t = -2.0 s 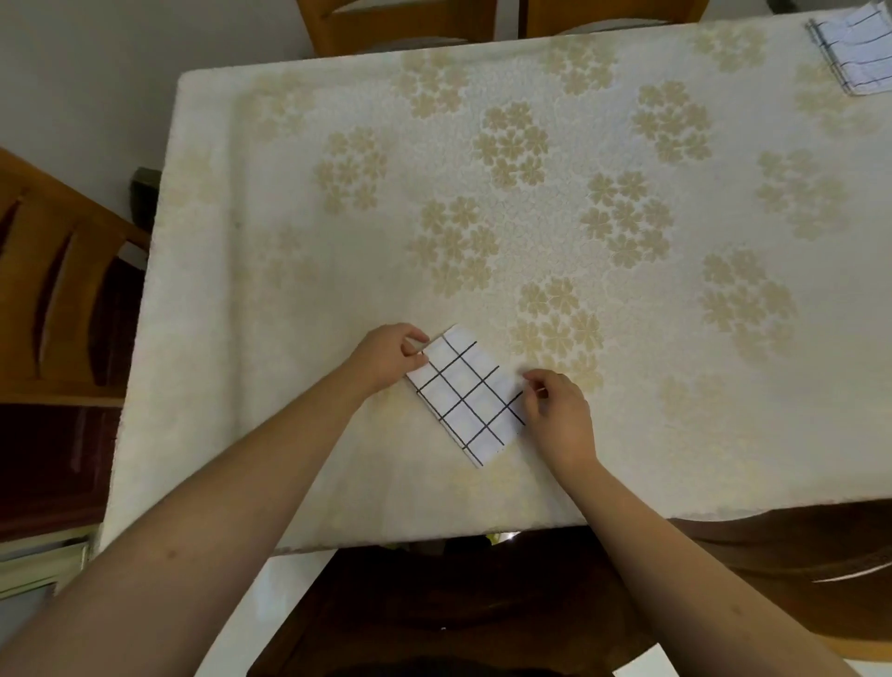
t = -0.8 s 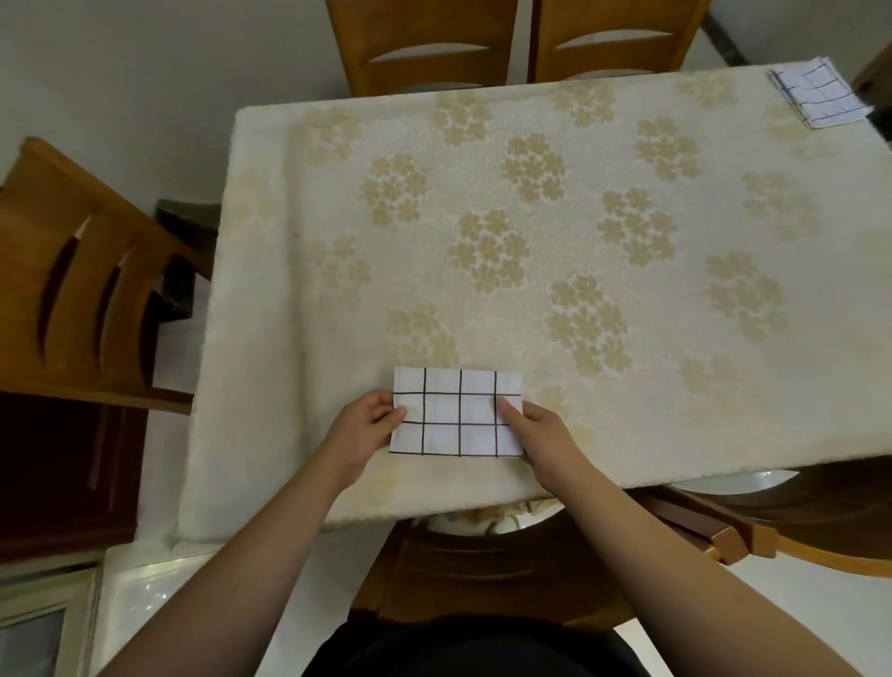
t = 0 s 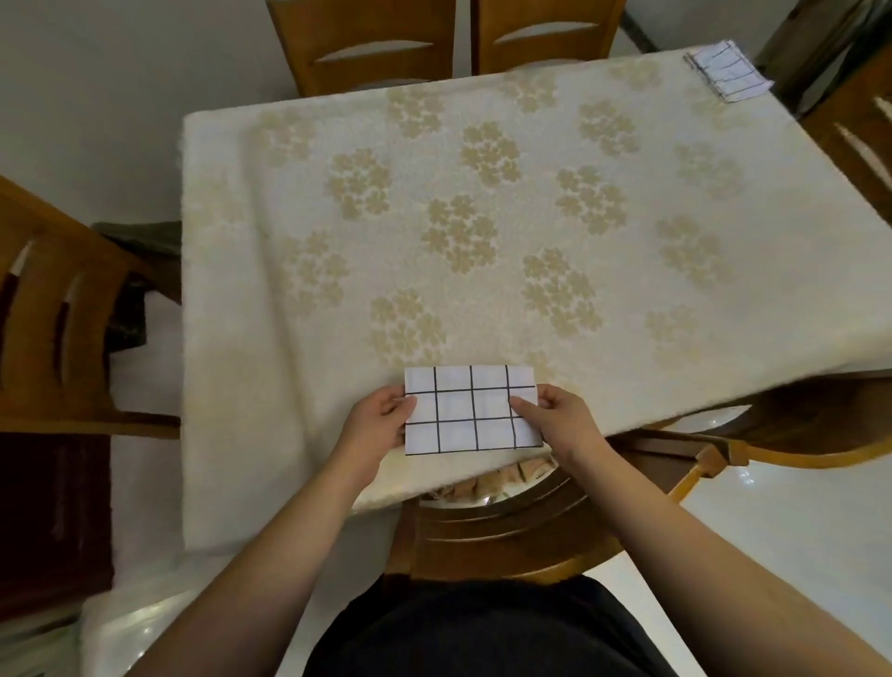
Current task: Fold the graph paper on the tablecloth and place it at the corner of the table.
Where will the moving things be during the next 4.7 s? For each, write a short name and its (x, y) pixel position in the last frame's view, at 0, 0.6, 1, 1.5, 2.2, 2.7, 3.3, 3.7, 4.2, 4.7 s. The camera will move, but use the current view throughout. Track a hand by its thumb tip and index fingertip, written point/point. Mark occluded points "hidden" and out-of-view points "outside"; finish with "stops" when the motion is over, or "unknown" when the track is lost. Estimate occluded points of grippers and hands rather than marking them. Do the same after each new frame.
folded white grid-patterned sheet: (471, 409) (604, 458) (792, 609) (889, 653) outside outside outside outside outside outside
left hand: (412, 399)/(417, 393) (542, 405)/(544, 411) (732, 535)/(719, 546) (828, 579)/(825, 578) outside outside outside outside outside outside
right hand: (511, 401)/(512, 400) (669, 467)/(659, 461) (868, 641)/(848, 627) outside outside outside outside outside outside outside

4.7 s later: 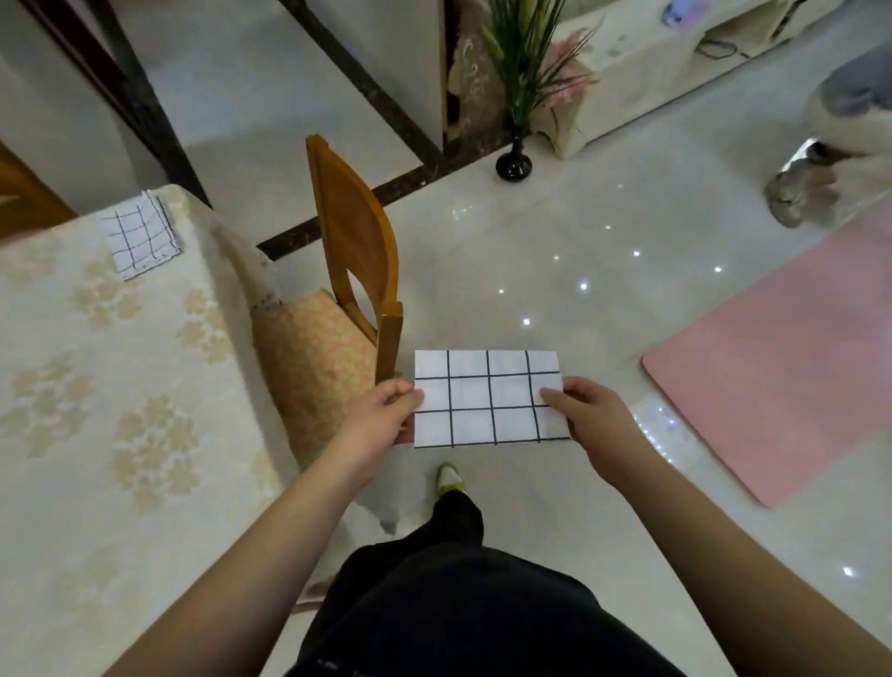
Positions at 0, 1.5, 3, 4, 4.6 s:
folded white grid-patterned sheet: (489, 398) (428, 95) (244, 69) (135, 200) (132, 229)
left hand: (421, 395)/(426, 399) (390, 98)/(394, 107) (235, 92)/(242, 98) (138, 229)/(142, 236) (129, 258)/(135, 269)
right hand: (543, 394)/(540, 395) (455, 76)/(452, 80) (246, 47)/(242, 45) (116, 171)/(116, 178) (121, 207)/(117, 205)

